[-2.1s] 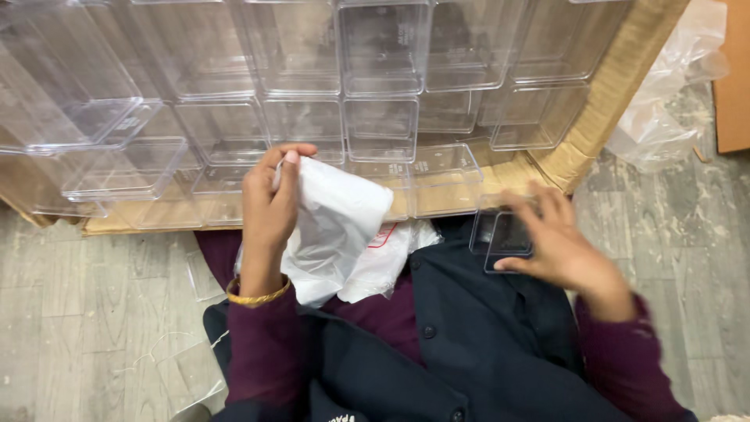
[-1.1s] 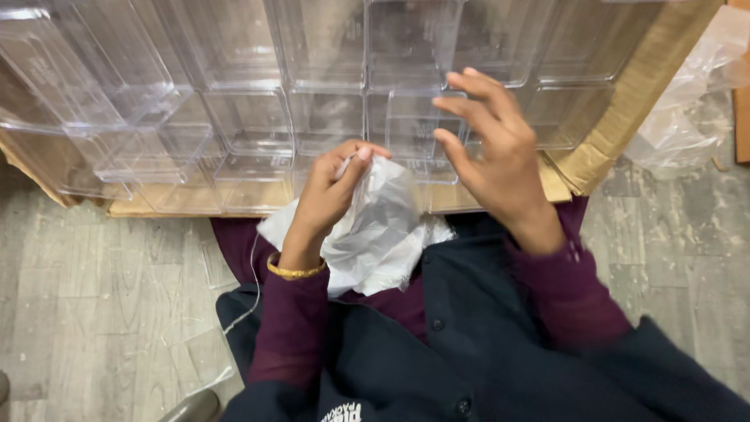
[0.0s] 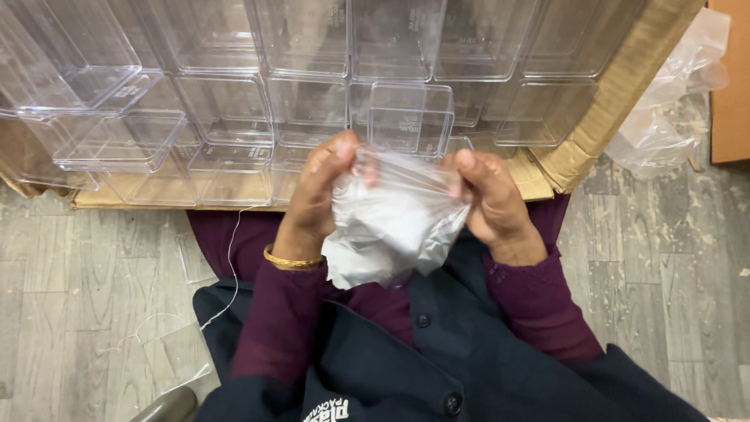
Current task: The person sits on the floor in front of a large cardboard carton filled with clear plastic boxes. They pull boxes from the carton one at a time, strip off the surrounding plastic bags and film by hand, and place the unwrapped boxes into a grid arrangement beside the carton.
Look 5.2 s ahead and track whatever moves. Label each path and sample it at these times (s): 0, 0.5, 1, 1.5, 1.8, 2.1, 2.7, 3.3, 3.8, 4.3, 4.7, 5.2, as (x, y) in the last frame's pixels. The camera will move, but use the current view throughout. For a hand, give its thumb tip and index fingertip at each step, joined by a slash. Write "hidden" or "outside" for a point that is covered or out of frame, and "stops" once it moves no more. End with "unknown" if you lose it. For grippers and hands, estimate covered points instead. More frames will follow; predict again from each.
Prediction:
clear plastic box: (410, 120) (410, 120) (412, 120) (429, 167) (435, 192) (421, 196) (523, 199) (624, 174) hidden hidden hidden hidden
clear plastic box: (444, 171) (444, 171) (444, 171) (444, 171) (444, 171) (444, 171) (444, 171) (444, 171) (444, 171) (445, 174) (417, 121) (386, 121)
bunch of white plastic bags: (375, 232) (363, 230) (368, 222) (361, 236) (367, 234) (362, 244) (379, 225) (347, 240) (358, 223) (324, 234) (347, 231) (363, 232)
thin translucent plastic bag: (404, 205) (419, 191) (419, 163) (431, 187) (438, 211) (432, 219) (523, 215) (625, 179) hidden hidden hidden hidden
left hand: (352, 149)/(357, 168) (357, 146)/(348, 160) (371, 89)/(356, 84) (377, 137)/(382, 123) (372, 161)/(380, 157) (371, 166)/(371, 161) (410, 139)/(406, 136) (338, 163)/(344, 166) (339, 147)/(345, 134) (308, 165)/(328, 161) (337, 160)/(356, 169) (369, 170)/(377, 170)
right hand: (466, 150)/(454, 180) (520, 151)/(509, 145) (461, 95)/(458, 89) (477, 127)/(469, 120) (471, 152)/(460, 152) (456, 156)/(443, 157) (572, 169)/(554, 162) (660, 178)/(631, 188) (699, 62)/(705, 43) (446, 216)/(461, 158) (436, 149)/(471, 84) (408, 178)/(405, 170)

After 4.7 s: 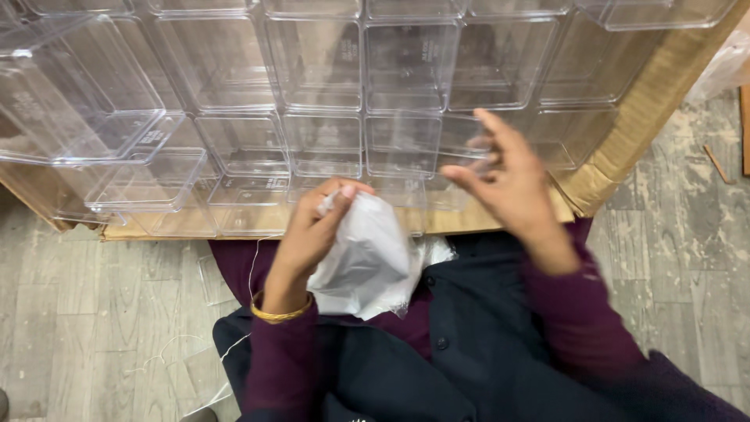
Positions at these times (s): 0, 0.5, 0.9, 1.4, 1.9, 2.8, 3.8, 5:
clear plastic box: (431, 147) (401, 149) (401, 149) (401, 149) (401, 149) (415, 217) (435, 260) hidden
bunch of white plastic bags: (363, 258) (379, 259) (377, 262) (382, 264) (367, 259) (364, 275) (361, 279) (367, 274)
thin translucent plastic bag: hidden (404, 229) (404, 229) (415, 242) (423, 219) (415, 246) (446, 294) hidden
left hand: (352, 188)/(371, 195) (385, 198)/(392, 197) (392, 196)/(395, 196) (331, 184)/(335, 203) (377, 184)/(363, 191) (361, 186)/(374, 188) (400, 181)/(396, 185) (337, 219)/(329, 201)
right hand: (451, 174)/(486, 108) (423, 202)/(420, 195) (431, 192)/(433, 185) (504, 186)/(489, 208) (507, 170)/(506, 159) (457, 175)/(454, 167) (468, 209)/(421, 206) (608, 1)/outside

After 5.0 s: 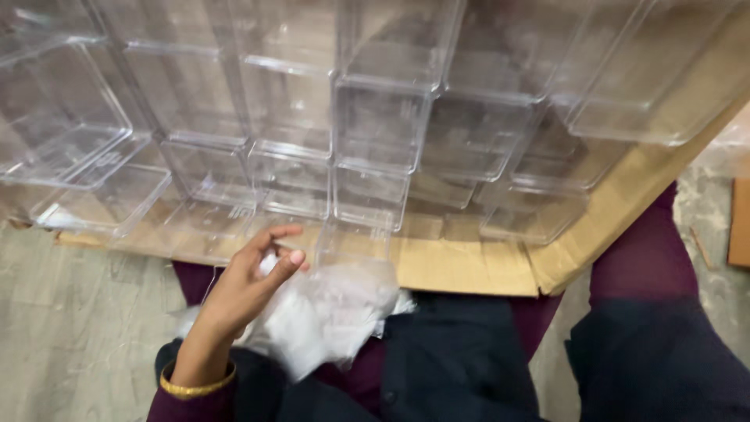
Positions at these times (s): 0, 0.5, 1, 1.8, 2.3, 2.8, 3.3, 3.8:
clear plastic box: (353, 246) (353, 246) (353, 246) (353, 246) (353, 246) (393, 264) (385, 216) (391, 198)
bunch of white plastic bags: (322, 316) (334, 303) (333, 305) (313, 335) (328, 323) (324, 329) (333, 316) (352, 298)
thin translucent plastic bag: hidden hidden (360, 281) (362, 336) (370, 305) (385, 310) (382, 275) (387, 246)
left hand: (300, 256)/(298, 233) (335, 231)/(357, 221) (352, 246)/(335, 250) (323, 313)/(308, 312) (339, 287)/(334, 261) (354, 278)/(351, 272) (347, 223)/(355, 210) (352, 175)/(351, 179)
right hand: (609, 76)/(609, 59) (564, 236)/(566, 202) (391, 256)/(391, 248) (452, 328)/(438, 332) (421, 270)/(419, 259) (451, 280)/(450, 257) (461, 224)/(458, 212) (457, 182)/(456, 175)

